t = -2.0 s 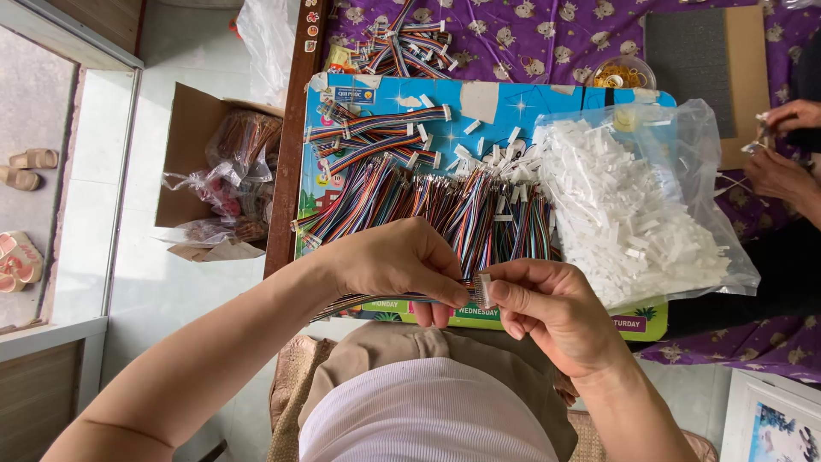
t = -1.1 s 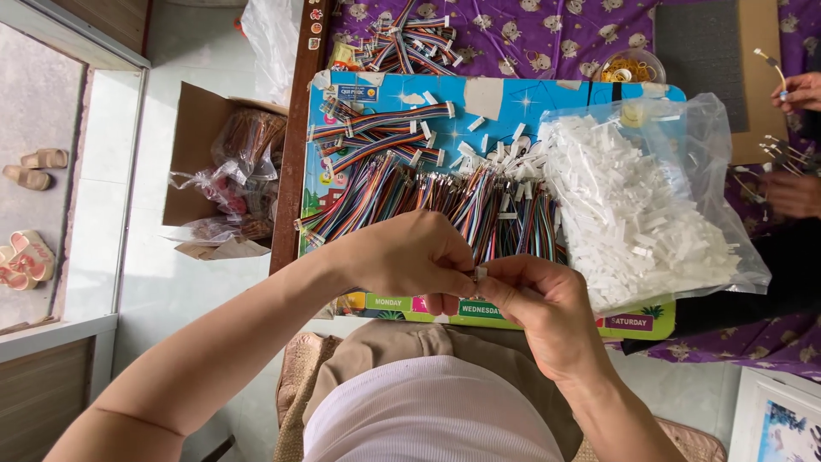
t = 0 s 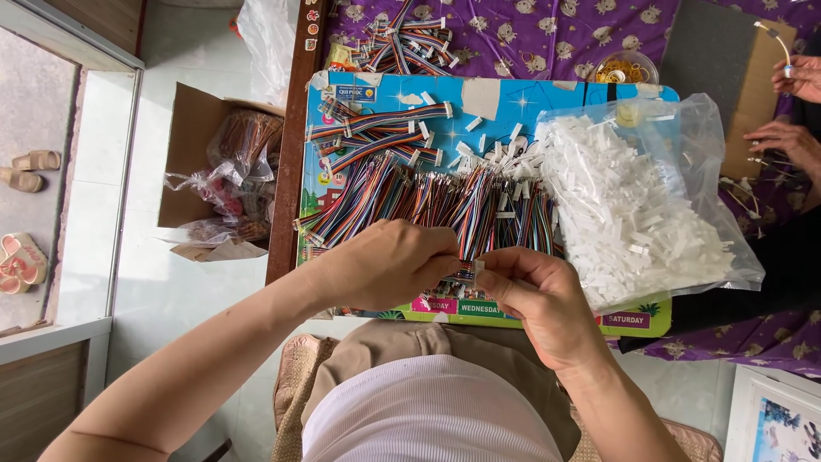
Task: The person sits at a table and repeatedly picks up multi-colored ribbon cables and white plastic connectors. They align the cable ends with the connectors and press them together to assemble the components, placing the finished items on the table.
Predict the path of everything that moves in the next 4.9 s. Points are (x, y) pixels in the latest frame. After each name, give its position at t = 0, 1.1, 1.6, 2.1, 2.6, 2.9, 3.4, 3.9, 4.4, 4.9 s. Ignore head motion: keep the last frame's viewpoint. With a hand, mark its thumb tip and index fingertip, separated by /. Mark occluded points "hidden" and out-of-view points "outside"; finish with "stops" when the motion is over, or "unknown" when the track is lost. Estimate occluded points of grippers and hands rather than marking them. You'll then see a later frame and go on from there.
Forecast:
multi-colored ribbon cable: (452, 275) (441, 268) (450, 279) (445, 271) (380, 268) (382, 239) (371, 243) (371, 251) (347, 131) (358, 125)
white plastic connector: (478, 271) (478, 275) (475, 276) (473, 273) (470, 265) (479, 255) (483, 253) (476, 255) (424, 139) hidden
left hand: (455, 257)/(441, 273) (453, 262)/(449, 280) (454, 273)/(442, 296) (455, 275)/(444, 293) (454, 271)/(439, 282) (455, 262)/(446, 258) (457, 260)/(453, 262) (464, 266)/(453, 266) (419, 166)/(416, 150) (400, 278)/(386, 286)
right hand: (475, 276)/(476, 266) (474, 282)/(473, 271) (472, 285)/(471, 273) (475, 279)/(473, 268) (470, 274)/(468, 263) (480, 261)/(474, 254) (484, 260)/(478, 250) (479, 261)/(472, 252) (509, 244)/(496, 244) (431, 268)/(411, 284)

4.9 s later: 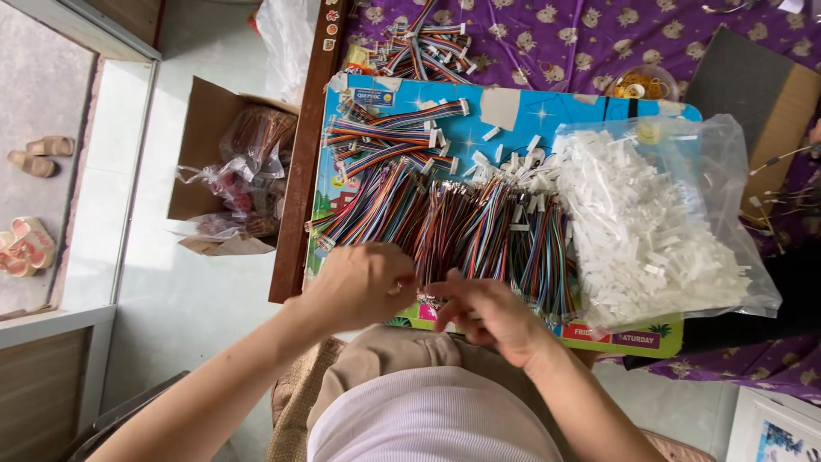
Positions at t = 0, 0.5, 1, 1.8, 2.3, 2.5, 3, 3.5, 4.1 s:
multi-colored ribbon cable: hidden (489, 222) (479, 219) (474, 240) (473, 260) (488, 304) (485, 313) (468, 303) (443, 286)
white plastic connector: hidden hidden (525, 336) hidden hidden hidden hidden hidden (545, 258)
left hand: (416, 285)/(401, 293) (486, 306)/(499, 311) (496, 279)/(474, 289) (474, 190)/(500, 189) (485, 205)/(505, 212) (531, 276)/(532, 292) (540, 282)/(539, 297) (535, 266)/(537, 287) (500, 262)/(505, 267)
right hand: (448, 277)/(426, 292) (485, 313)/(483, 326) (516, 299)/(492, 339) (481, 333)/(518, 370) (506, 326)/(480, 310) (522, 250)/(507, 232) (505, 253)/(502, 235) (558, 221)/(546, 313) (533, 272)/(521, 231)

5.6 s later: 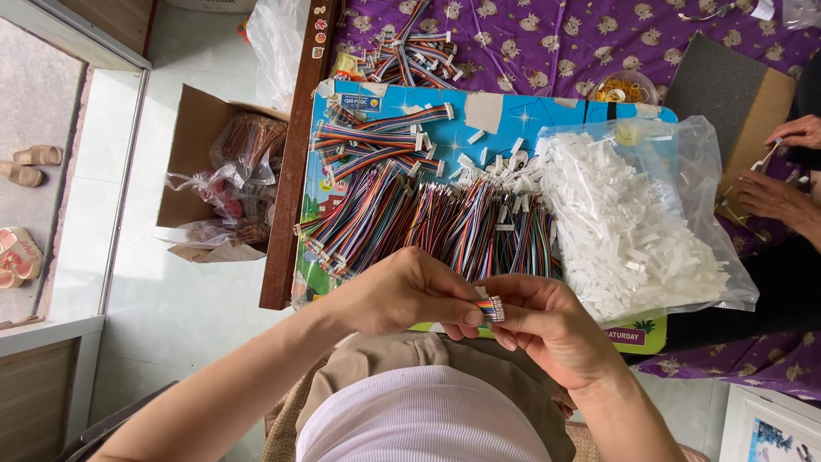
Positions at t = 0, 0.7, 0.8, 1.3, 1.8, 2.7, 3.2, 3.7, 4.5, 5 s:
multi-colored ribbon cable: (423, 312) (412, 309) (413, 306) (406, 303) (406, 306) (403, 297) (399, 295) (435, 287) stops
left hand: (477, 320)/(488, 321) (467, 312)/(465, 323) (467, 310)/(461, 321) (462, 310)/(454, 317) (461, 315)/(451, 322) (459, 300)/(467, 302) (464, 298)/(468, 303) (459, 283)/(452, 296) (450, 286)/(447, 301) (459, 281)/(445, 296)
right hand: (492, 317)/(475, 290) (501, 304)/(491, 294) (501, 304)/(490, 290) (491, 308)/(484, 295) (489, 307)/(482, 296) (476, 300)/(474, 293) (470, 298)/(472, 292) (480, 303)/(479, 292) (471, 301)/(470, 291) (475, 303)/(469, 293)

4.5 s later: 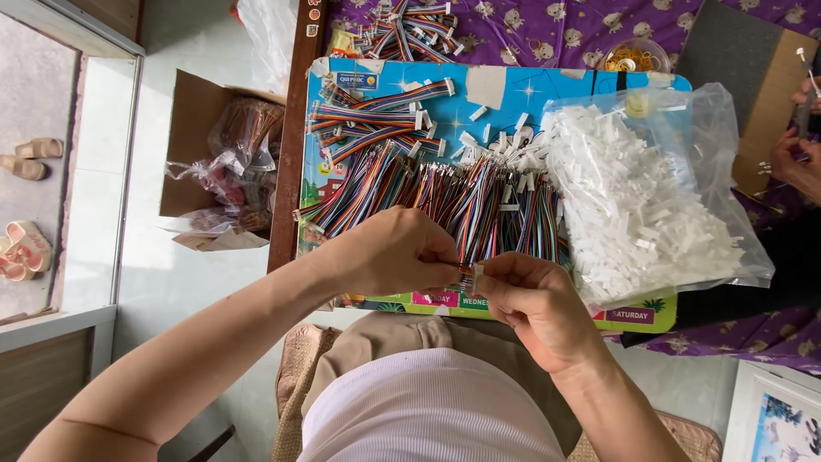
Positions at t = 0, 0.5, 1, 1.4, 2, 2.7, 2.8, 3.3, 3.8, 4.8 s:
multi-colored ribbon cable: (443, 268) (442, 265) (434, 266) (392, 257) (383, 251) (389, 255) (386, 254) (393, 263) (394, 275) (423, 268)
left hand: (454, 268)/(451, 283) (463, 262)/(449, 278) (460, 270)/(448, 274) (459, 269)/(452, 278) (455, 259)/(456, 265) (461, 266)/(456, 279) (459, 263)/(452, 274) (462, 281)/(461, 284) (462, 279)/(456, 282) (450, 274)/(445, 284)

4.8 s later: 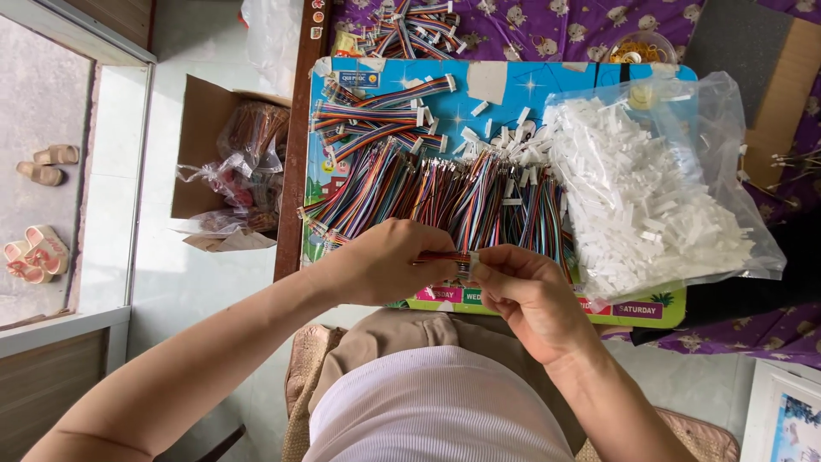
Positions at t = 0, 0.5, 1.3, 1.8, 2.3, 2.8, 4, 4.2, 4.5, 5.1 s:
multi-colored ribbon cable: (423, 259) (431, 258) (435, 252) (429, 262) (422, 252) (438, 254) (431, 224) (442, 220) (456, 195) (372, 109)
white plastic connector: (473, 262) (468, 260) (470, 253) (490, 250) (487, 253) (490, 259) (485, 234) (489, 224) (504, 199) hidden
left hand: (449, 264)/(445, 275) (450, 260)/(439, 281) (451, 262)/(440, 265) (457, 236)/(467, 241) (465, 247)/(467, 251) (468, 240)/(472, 249) (482, 218)/(461, 240) (481, 212)/(466, 233) (496, 175)/(473, 202) (402, 93)/(403, 109)
right hand: (474, 269)/(471, 262) (469, 268)/(466, 258) (473, 262)/(469, 251) (497, 256)/(487, 244) (495, 260)/(485, 248) (492, 267)/(487, 256) (485, 242)/(484, 240) (494, 237)/(490, 227) (508, 210)/(502, 199) (593, 202)/(582, 201)

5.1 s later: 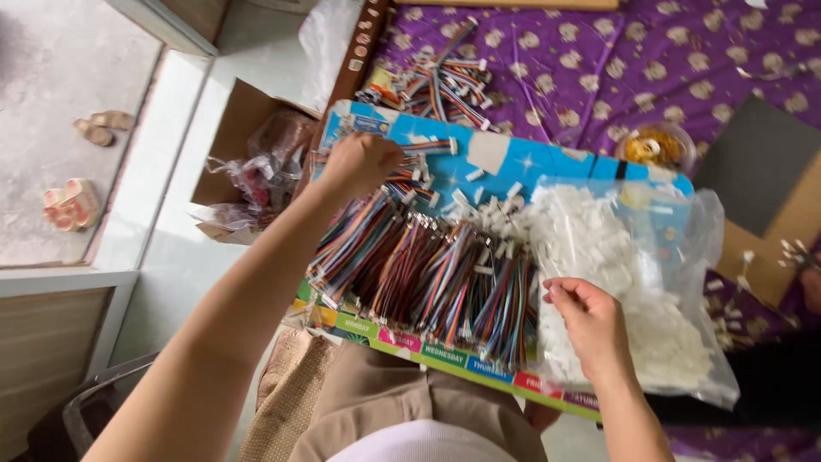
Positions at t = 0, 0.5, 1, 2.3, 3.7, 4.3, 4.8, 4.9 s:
multi-colored ribbon cable: hidden (503, 307) (480, 280) (432, 338) (418, 354) (411, 365) (386, 335) (384, 350)
left hand: (397, 150)/(397, 163) (485, 320)/(483, 324) (483, 327)/(461, 335) (461, 306)/(468, 322) (454, 335)/(442, 364) (454, 353)/(429, 373) (431, 309)/(437, 319) (434, 341)/(435, 347)
right hand: (554, 290)/(545, 285) (502, 364)/(518, 370) (504, 339)/(483, 379) (487, 296)/(499, 350) (477, 290)/(463, 308) (454, 295)/(449, 304) (466, 328)/(467, 266) (464, 333)/(470, 277)

